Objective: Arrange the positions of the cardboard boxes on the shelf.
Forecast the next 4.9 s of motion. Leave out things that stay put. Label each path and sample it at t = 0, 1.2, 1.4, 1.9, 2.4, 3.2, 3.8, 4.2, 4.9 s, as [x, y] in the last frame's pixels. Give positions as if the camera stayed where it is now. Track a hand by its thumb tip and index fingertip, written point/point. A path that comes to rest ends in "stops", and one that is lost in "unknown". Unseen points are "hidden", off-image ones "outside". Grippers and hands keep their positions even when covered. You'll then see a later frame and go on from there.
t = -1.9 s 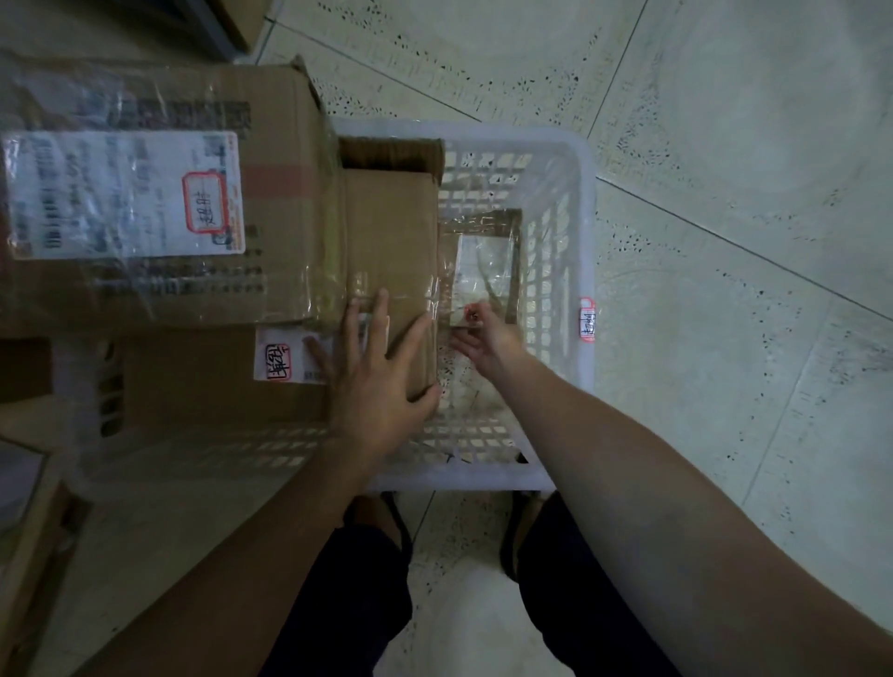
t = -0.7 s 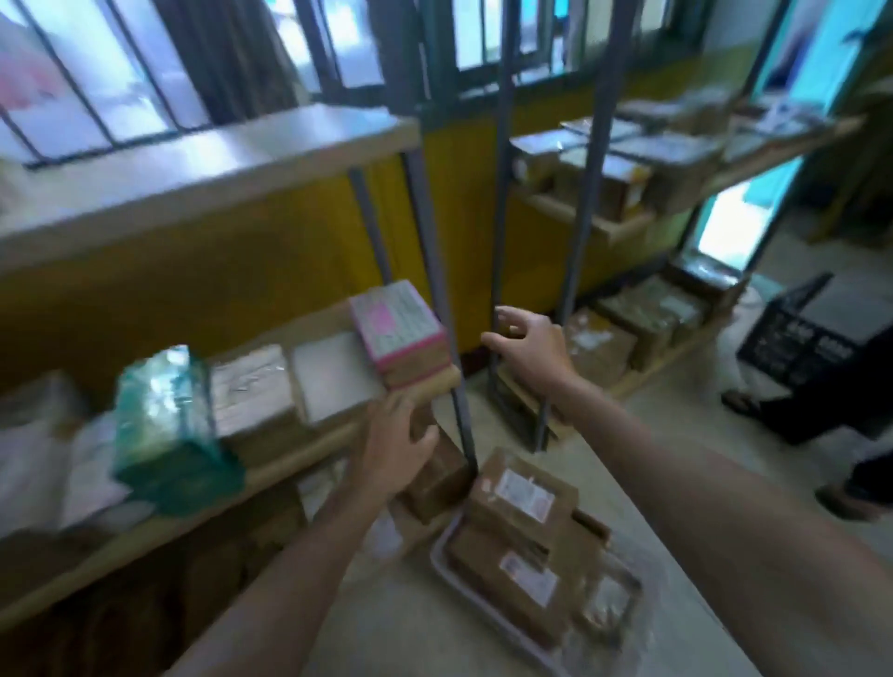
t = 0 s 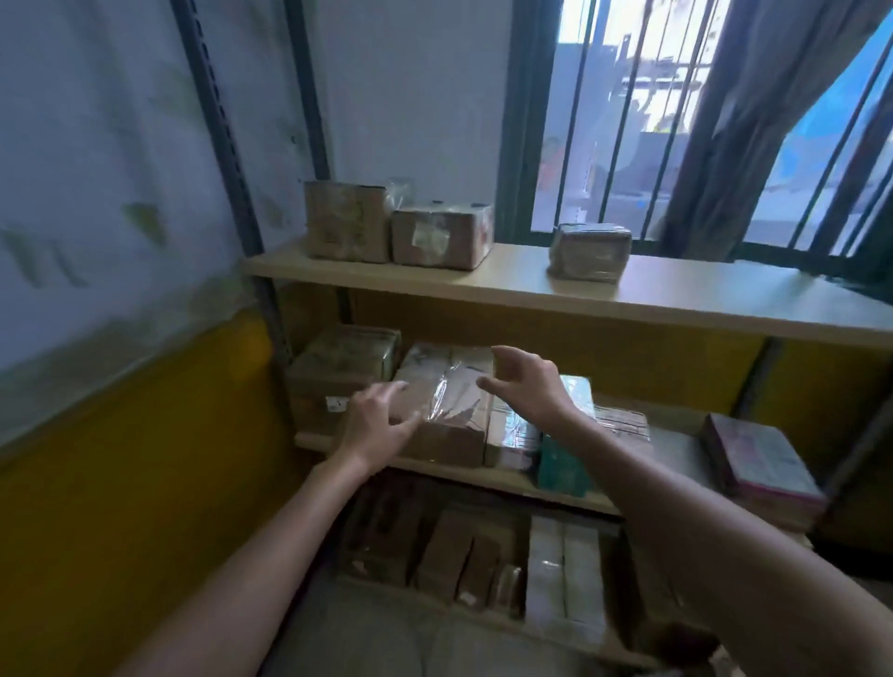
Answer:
brown box with green writing: [342, 374] [331, 362] [326, 358] [330, 334] [321, 367] [326, 366] stops
large box with yellow tape: [446, 402] [446, 402] [446, 402] [446, 402] [446, 402] [446, 402] [446, 402] [442, 400] [446, 377]
left hand: [417, 407]/[404, 376] [311, 406]/[294, 400] [299, 370]/[289, 370] [305, 332]/[288, 304] [306, 327]/[302, 320] [317, 420]/[317, 373] [388, 410]/[394, 371] [410, 425]/[382, 391] [395, 361]/[385, 349]
right hand: [474, 380]/[490, 347] [352, 397]/[371, 363] [358, 360]/[373, 343] [395, 299]/[393, 313] [357, 337]/[379, 335] [340, 362]/[361, 344] [420, 380]/[441, 360] [458, 413]/[479, 395] [479, 343]/[490, 335]

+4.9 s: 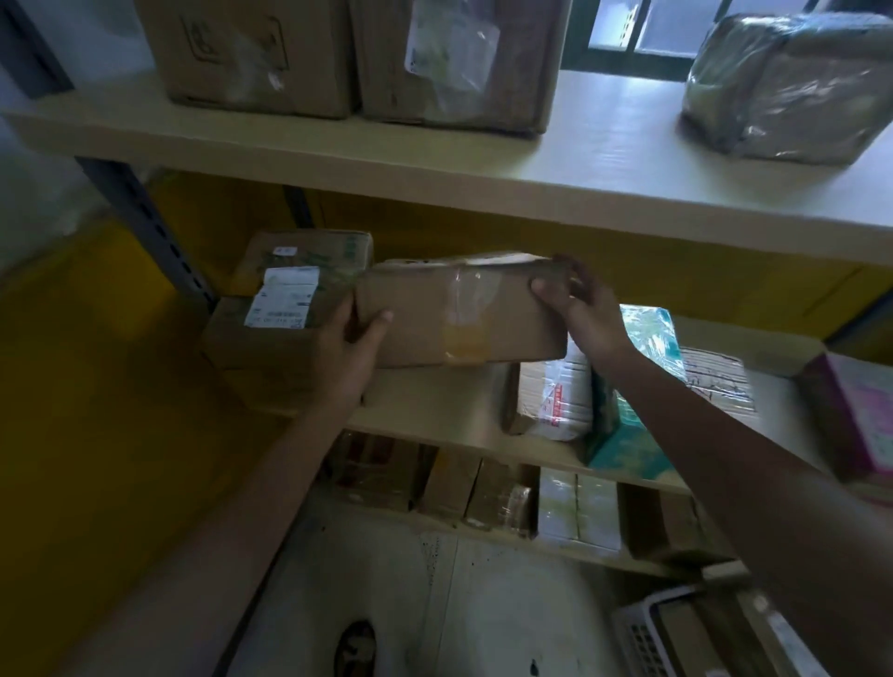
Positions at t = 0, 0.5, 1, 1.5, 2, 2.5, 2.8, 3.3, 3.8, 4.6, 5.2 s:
large box with yellow tape: [463, 310] [498, 293] [467, 308] [448, 437] [473, 443] [446, 399] [441, 385] [441, 388] [451, 372] [446, 360] [440, 352]
small box with red-printed white tape: [550, 395] [550, 395] [550, 395] [550, 395] [550, 395] [550, 395] [550, 395] [550, 395] [550, 395] [550, 395] [564, 342]
left hand: [387, 312]/[368, 285] [435, 319]/[368, 241] [392, 351]/[338, 307] [342, 348]/[330, 335] [394, 521]/[358, 463] [374, 435]/[343, 420] [368, 413]/[351, 415] [371, 392]/[361, 399] [399, 390]/[364, 381] [459, 451]/[475, 399] [460, 435]/[476, 386]
right hand: [534, 278]/[548, 256] [606, 218]/[615, 211] [560, 358]/[581, 259] [534, 358]/[545, 278] [559, 328]/[575, 313] [498, 403]/[528, 341] [492, 377]/[523, 329] [490, 384]/[514, 359] [493, 398]/[522, 364] [569, 426]/[552, 371] [559, 397]/[539, 344]

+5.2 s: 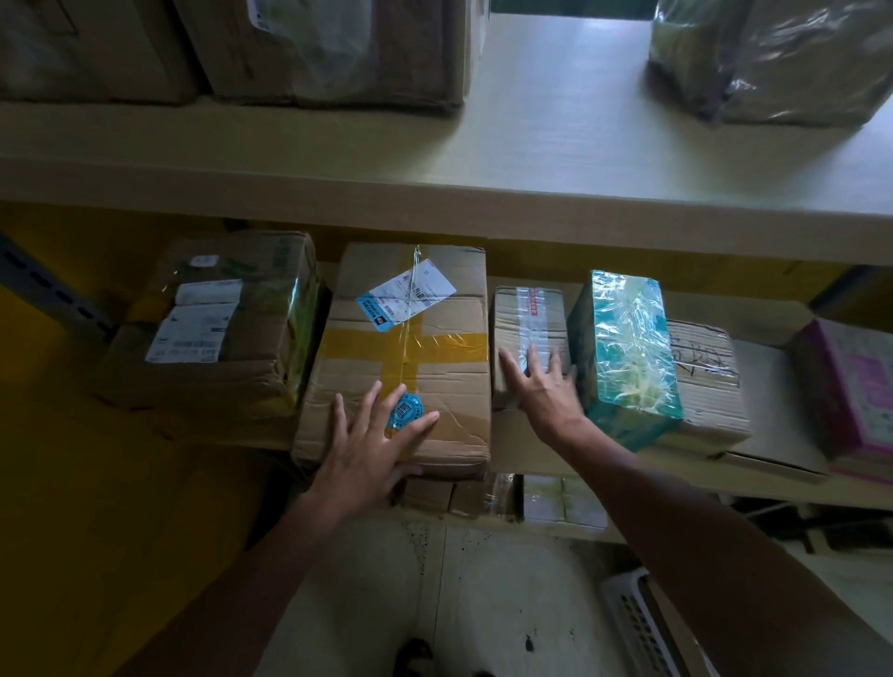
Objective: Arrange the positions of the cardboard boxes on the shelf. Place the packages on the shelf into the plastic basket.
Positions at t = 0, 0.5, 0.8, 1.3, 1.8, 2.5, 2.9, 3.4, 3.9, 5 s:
small box with red-printed white tape: [530, 339] [530, 353] [547, 356] [579, 382] [622, 432] [710, 531] outside outside outside outside
left hand: [419, 458]/[433, 401] [477, 497]/[508, 443] [517, 466]/[505, 390] [538, 433]/[489, 365] [558, 430]/[530, 378] [647, 555]/[598, 459] outside/[809, 581] outside outside outside
right hand: [530, 398]/[504, 342] [527, 405]/[504, 350] [532, 403]/[512, 354] [549, 363]/[537, 330] [611, 296]/[602, 329] [692, 425]/[710, 377] outside outside outside outside

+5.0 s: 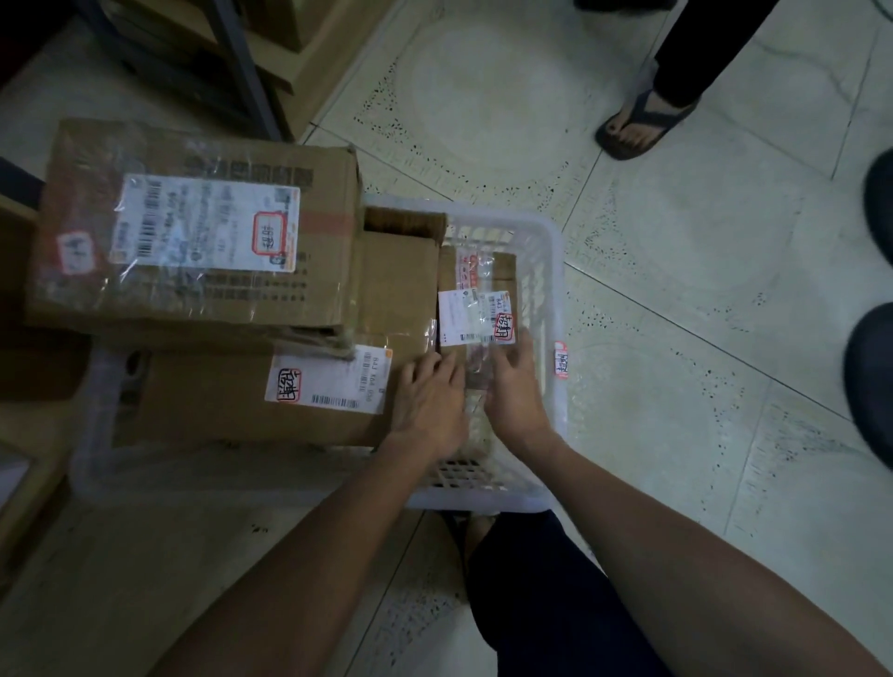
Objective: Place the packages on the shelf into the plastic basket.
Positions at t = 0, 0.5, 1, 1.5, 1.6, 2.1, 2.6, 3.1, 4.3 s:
small box with red-printed white tape: [477, 314] [388, 386] stops
left hand: [467, 397]/[465, 349] [293, 495]/[293, 405] unknown
right hand: [494, 376]/[502, 335] [341, 307]/[375, 204] unknown

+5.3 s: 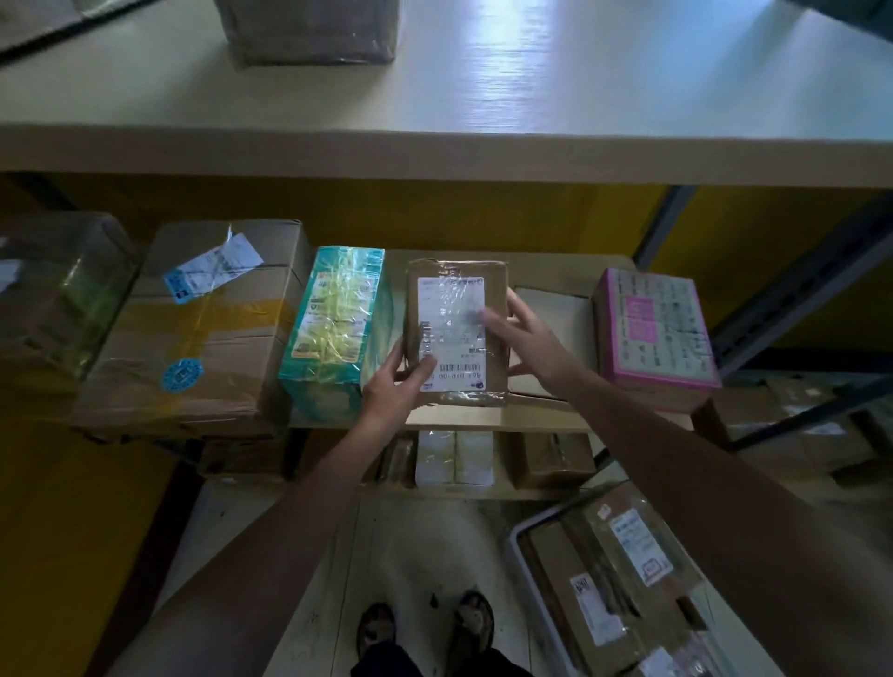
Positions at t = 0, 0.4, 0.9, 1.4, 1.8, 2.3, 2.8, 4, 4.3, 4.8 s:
small corrugated box: [456, 331] [459, 337] [427, 333] stops
flat brown box: [558, 328] [558, 328] [558, 328] [549, 346] [525, 374] [545, 383] [585, 426] [521, 348] [509, 349] [509, 349]
pink box: [656, 338] [656, 338] [656, 338] [656, 338] [656, 338] [656, 338] [656, 338] [656, 338] [656, 338] [619, 337]
left hand: [434, 357]/[412, 330] [444, 376]/[415, 355] [439, 429]/[420, 358] [464, 455]/[473, 385] [475, 437]/[478, 383] [515, 411]/[482, 337] [540, 411]/[535, 370] [508, 444]/[510, 403] [532, 418]/[527, 386] [596, 400]/[579, 357]
right hand: [481, 312]/[487, 288] [478, 333]/[497, 297] [451, 357]/[459, 313] [519, 428]/[534, 355] [536, 433]/[519, 392] [596, 329]/[594, 320] [652, 357]/[632, 353] [556, 379]/[547, 371] [628, 326]/[636, 299] [614, 393]/[629, 347]

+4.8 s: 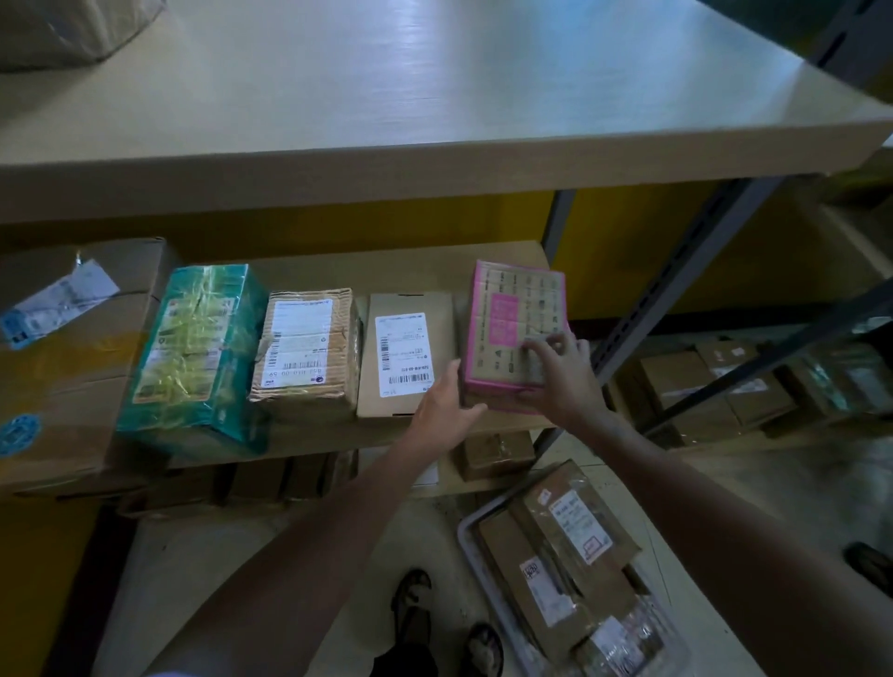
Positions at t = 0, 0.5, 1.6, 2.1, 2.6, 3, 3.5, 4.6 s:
pink box: [516, 332] [529, 333] [519, 401] [563, 405] [634, 520] [665, 645] outside [659, 675]
left hand: [488, 404]/[472, 360] [468, 409]/[464, 324] [479, 414]/[463, 385] [531, 445]/[505, 392] [588, 543]/[584, 491] [622, 644]/[620, 593] outside/[629, 654] [597, 644]/[602, 617]
right hand: [511, 393]/[524, 343] [544, 345]/[555, 310] [550, 370]/[574, 306] [603, 387]/[606, 351] [650, 529]/[665, 501] [678, 672]/[682, 652] outside [665, 662]/[698, 649]

